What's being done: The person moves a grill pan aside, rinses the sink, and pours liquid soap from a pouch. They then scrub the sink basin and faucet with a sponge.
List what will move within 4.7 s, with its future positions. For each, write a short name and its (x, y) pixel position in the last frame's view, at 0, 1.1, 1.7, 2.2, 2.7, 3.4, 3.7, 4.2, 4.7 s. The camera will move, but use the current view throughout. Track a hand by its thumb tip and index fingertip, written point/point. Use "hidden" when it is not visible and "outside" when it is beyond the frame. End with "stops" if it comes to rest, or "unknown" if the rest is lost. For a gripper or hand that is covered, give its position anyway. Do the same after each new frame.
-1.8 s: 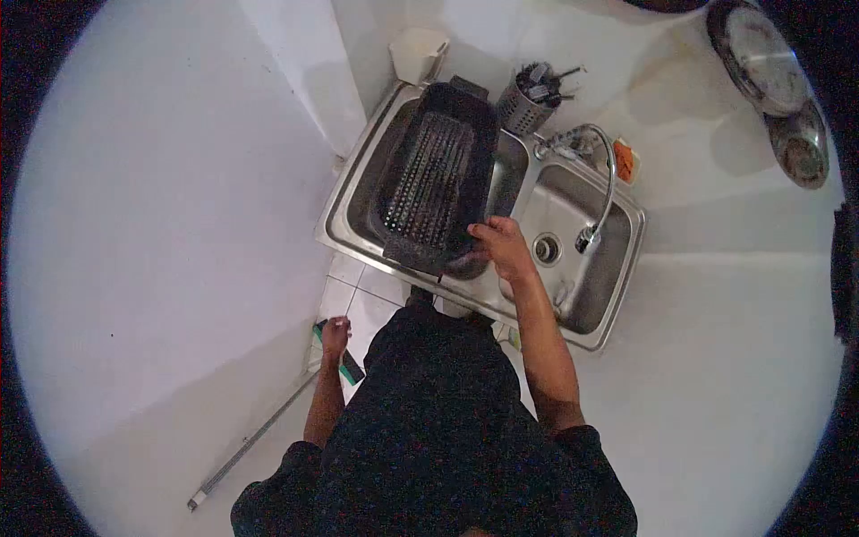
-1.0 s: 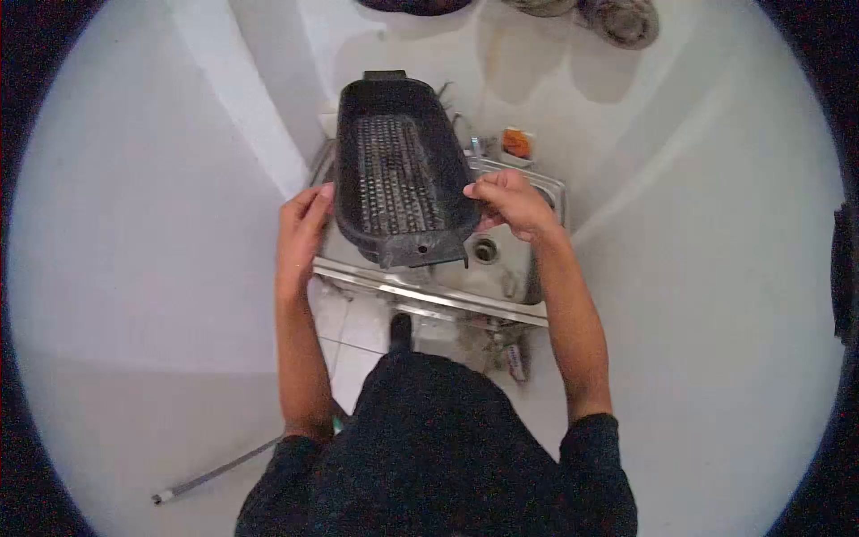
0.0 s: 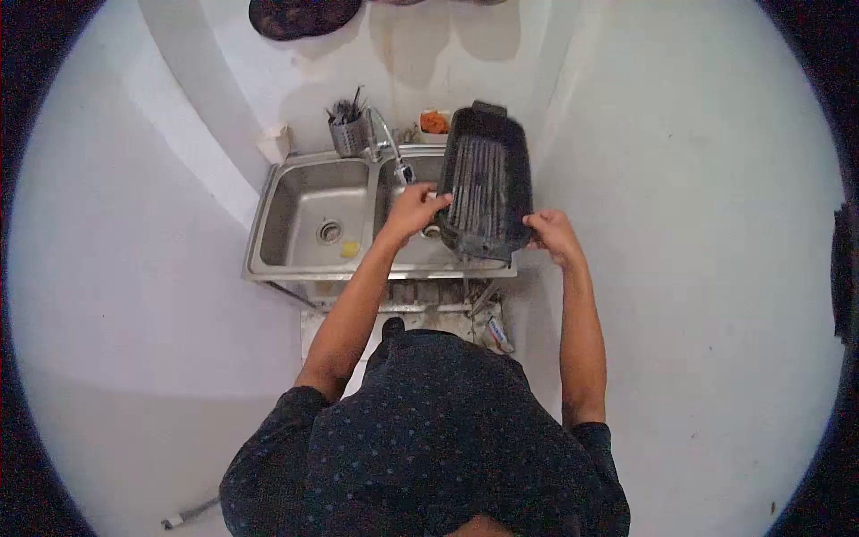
black rectangular grill pan: (483, 184) (467, 201) (463, 204) (463, 203) (452, 190) stops
chrome flexible faucet sprayer: (404, 173) (404, 173) (404, 173) (404, 173) (404, 173) (404, 173) (398, 160) (344, 183) (344, 182)
left hand: (449, 196)/(441, 195) (444, 226)/(440, 220) (444, 232)/(433, 224) (438, 230)/(427, 226) (429, 210)/(441, 215) (283, 235)/(282, 231) (309, 237)/(311, 232) (300, 244)/(300, 241) (327, 224)/(327, 218)
right hand: (525, 219)/(528, 227) (499, 228)/(502, 232) (494, 233)/(499, 237) (500, 226)/(506, 223) (436, 198)/(426, 204) (415, 179)/(420, 177) (395, 147)/(406, 150) (346, 169)/(354, 172) (349, 175)/(356, 176)

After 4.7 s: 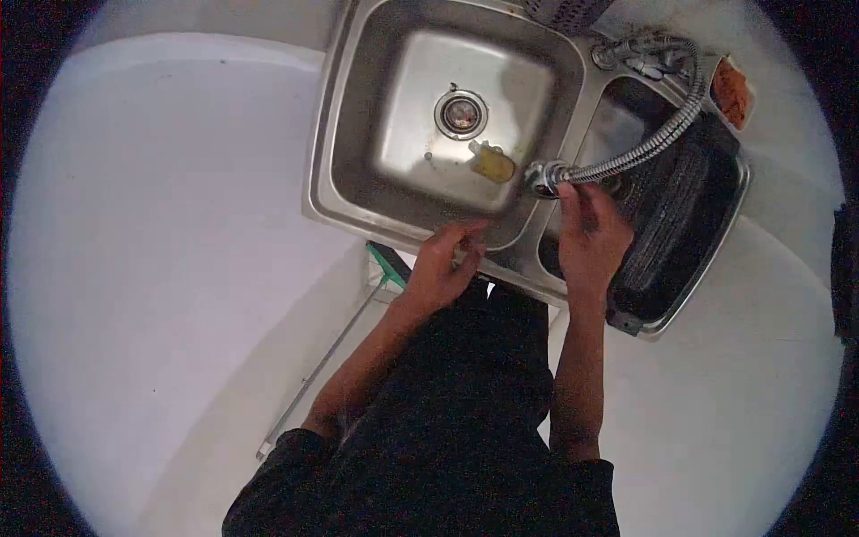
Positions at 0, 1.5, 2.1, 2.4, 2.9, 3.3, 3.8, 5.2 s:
chrome flexible faucet sprayer: (545, 179) (549, 145) (528, 114) (519, 92) (509, 99) (483, 115) (520, 117) (517, 124)
left hand: (479, 249)/(482, 227) (525, 142)/(565, 166) (507, 117)/(541, 137) (498, 92)/(534, 111) (497, 96)/(526, 122) (519, 179)/(527, 189) (513, 195)/(513, 196) (472, 131)/(463, 122)
right hand: (565, 187)/(576, 184) (668, 75)/(684, 65) (623, 162)/(628, 146) (620, 170)/(622, 152) (547, 125)/(552, 107) (506, 137)/(517, 111) (537, 123)/(548, 124) (544, 136)/(550, 134)

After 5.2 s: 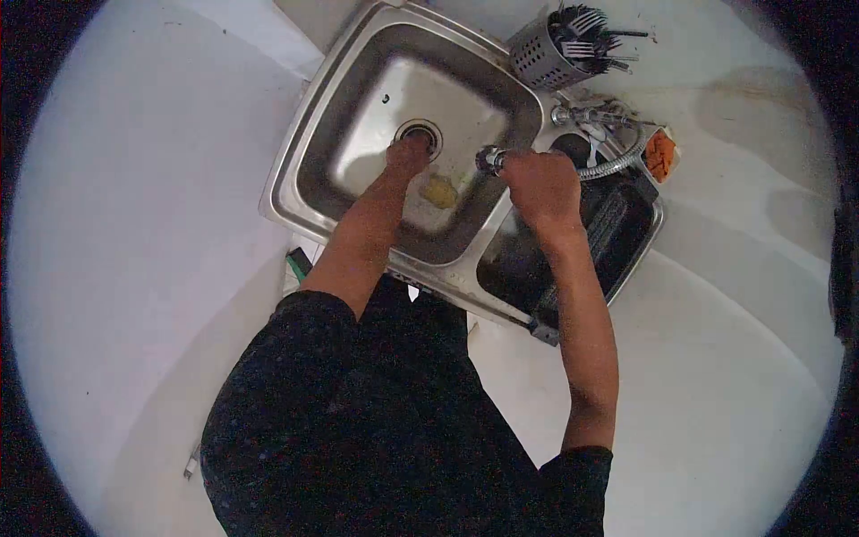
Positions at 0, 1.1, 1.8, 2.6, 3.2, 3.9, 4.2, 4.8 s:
chrome flexible faucet sprayer: (491, 161) (473, 110) (510, 145) (511, 189) (494, 186) (499, 168) (505, 146) (500, 163)
yellow and green sponge: (439, 192) (439, 192) (439, 192) (409, 191) (438, 182) (465, 156) (451, 169) (453, 172)
round metal drain strainer: (419, 138) (358, 155) stops
left hand: (427, 158)/(419, 148) (374, 166)/(365, 159) (393, 186)/(386, 178) (416, 210)/(416, 206) (439, 174)/(433, 173) (467, 159)/(467, 156) (453, 177)/(451, 176) (446, 188)/(443, 190)
right hand: (514, 175)/(519, 174) (485, 131)/(508, 128) (530, 148)/(534, 144) (527, 189)/(536, 175) (509, 193)/(527, 181) (516, 178)/(526, 175) (523, 158)/(530, 159) (523, 173)/(527, 173)

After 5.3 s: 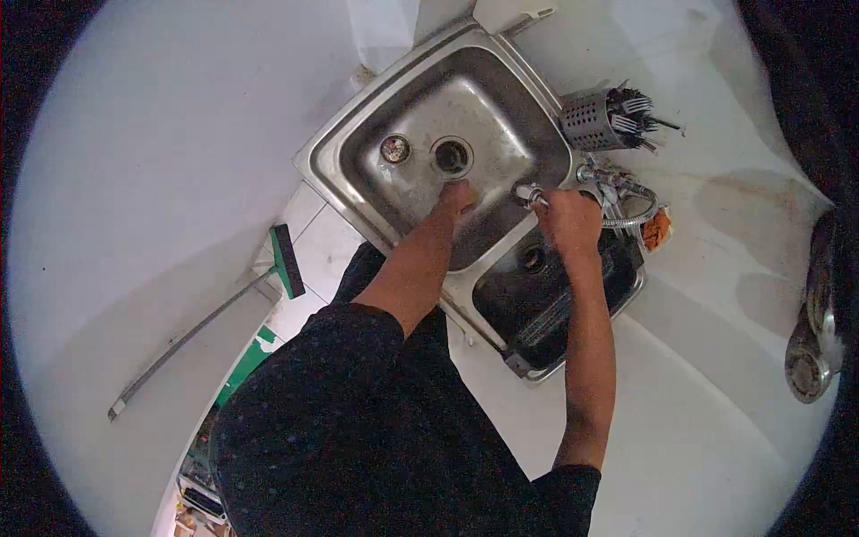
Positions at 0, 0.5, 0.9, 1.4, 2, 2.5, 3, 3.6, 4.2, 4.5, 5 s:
chrome flexible faucet sprayer: (529, 196) (523, 201) (523, 198) (524, 194) (522, 190) (518, 168) (517, 187) (519, 192) (521, 206) stops
yellow and green sponge: (470, 197) (481, 172) (478, 179) (477, 180) (464, 185) (453, 190) (455, 201) (450, 197) (469, 167) stops
left hand: (470, 204)/(465, 202) (485, 173)/(480, 176) (476, 184)/(473, 179) (487, 189)/(485, 177) (471, 185)/(469, 176) (459, 194)/(457, 191) (458, 188)/(458, 194) (454, 186)/(451, 189) (474, 159)/(473, 157) (473, 161)/(467, 168) (459, 163)/(446, 167)
right hand: (539, 207)/(551, 205) (534, 214)/(550, 211) (532, 212)/(549, 215) (532, 209)/(547, 212) (533, 204)/(549, 203) (536, 185)/(547, 174) (533, 202)/(545, 194) (533, 206)/(548, 197) (535, 221)/(551, 215) stops

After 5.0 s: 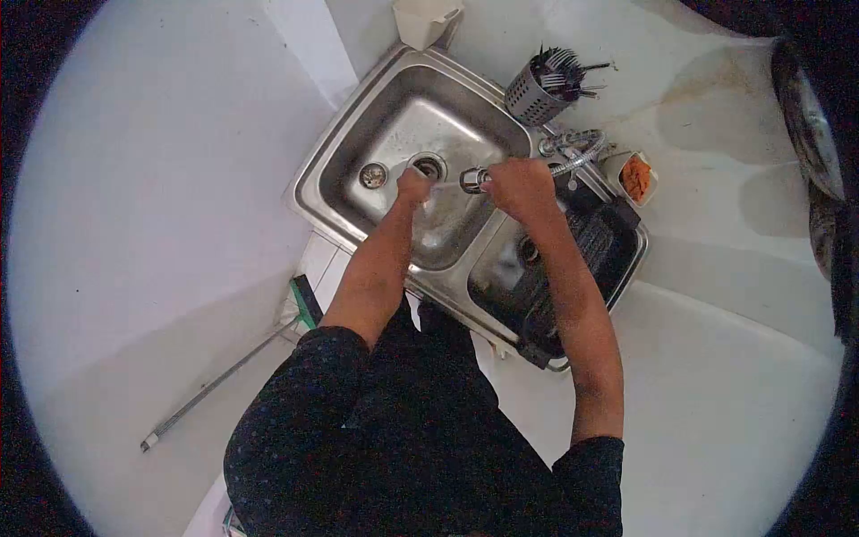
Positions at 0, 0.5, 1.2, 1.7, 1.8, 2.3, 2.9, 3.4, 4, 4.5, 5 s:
chrome flexible faucet sprayer: (474, 180) (473, 181) (472, 179) (474, 178) (473, 178) (479, 181) (489, 196) (492, 202) (477, 180) (469, 174) (471, 171)
yellow and green sponge: (439, 178) (438, 179) hidden hidden hidden (385, 179) (388, 188) (488, 243) (480, 251) stops
left hand: (429, 173)/(420, 181) (441, 183)/(440, 172) (446, 172)/(448, 180) (436, 174)/(441, 176) (437, 170)/(443, 177) (399, 180)/(385, 181) (384, 186)/(377, 183) (490, 260)/(499, 249) (458, 237)/(451, 229) (372, 188)/(364, 181) (385, 196)/(380, 189)

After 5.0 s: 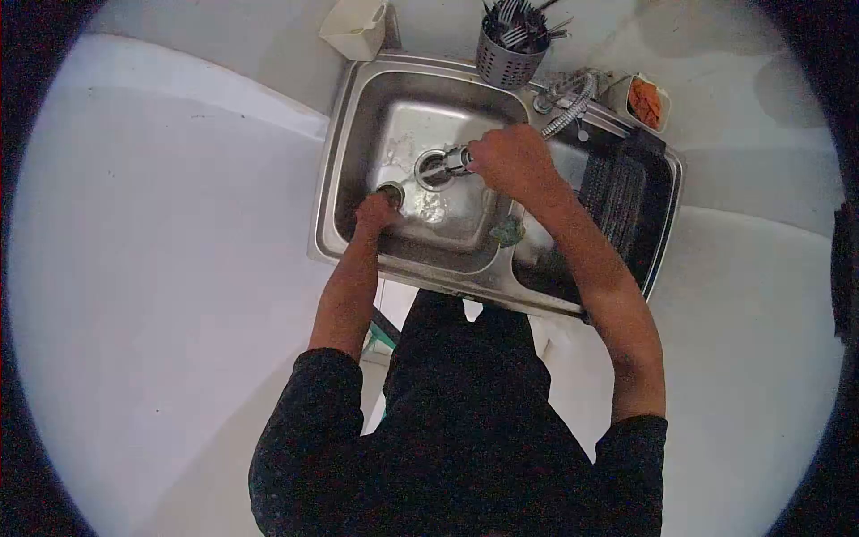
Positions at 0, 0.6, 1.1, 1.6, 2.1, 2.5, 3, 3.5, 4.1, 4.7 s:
chrome flexible faucet sprayer: (458, 161) (462, 155) (478, 151) (477, 152) (479, 153) (478, 152) (479, 154) (478, 151) (472, 154) (471, 156)
round metal drain strainer: (389, 196) (430, 166) (432, 165) (436, 170) (432, 171) (429, 168) (433, 165) (434, 166) (432, 171) (427, 166)
left hand: (396, 205)/(390, 198) (439, 168)/(439, 162) (441, 162)/(433, 154) (441, 164)/(438, 164) (440, 171)/(428, 161) (431, 172)/(431, 169) (438, 169)/(443, 156) (435, 165)/(439, 157) (418, 177)/(428, 167) (430, 164)/(428, 161)
right hand: (474, 169)/(487, 158) (490, 161)/(494, 163) stops

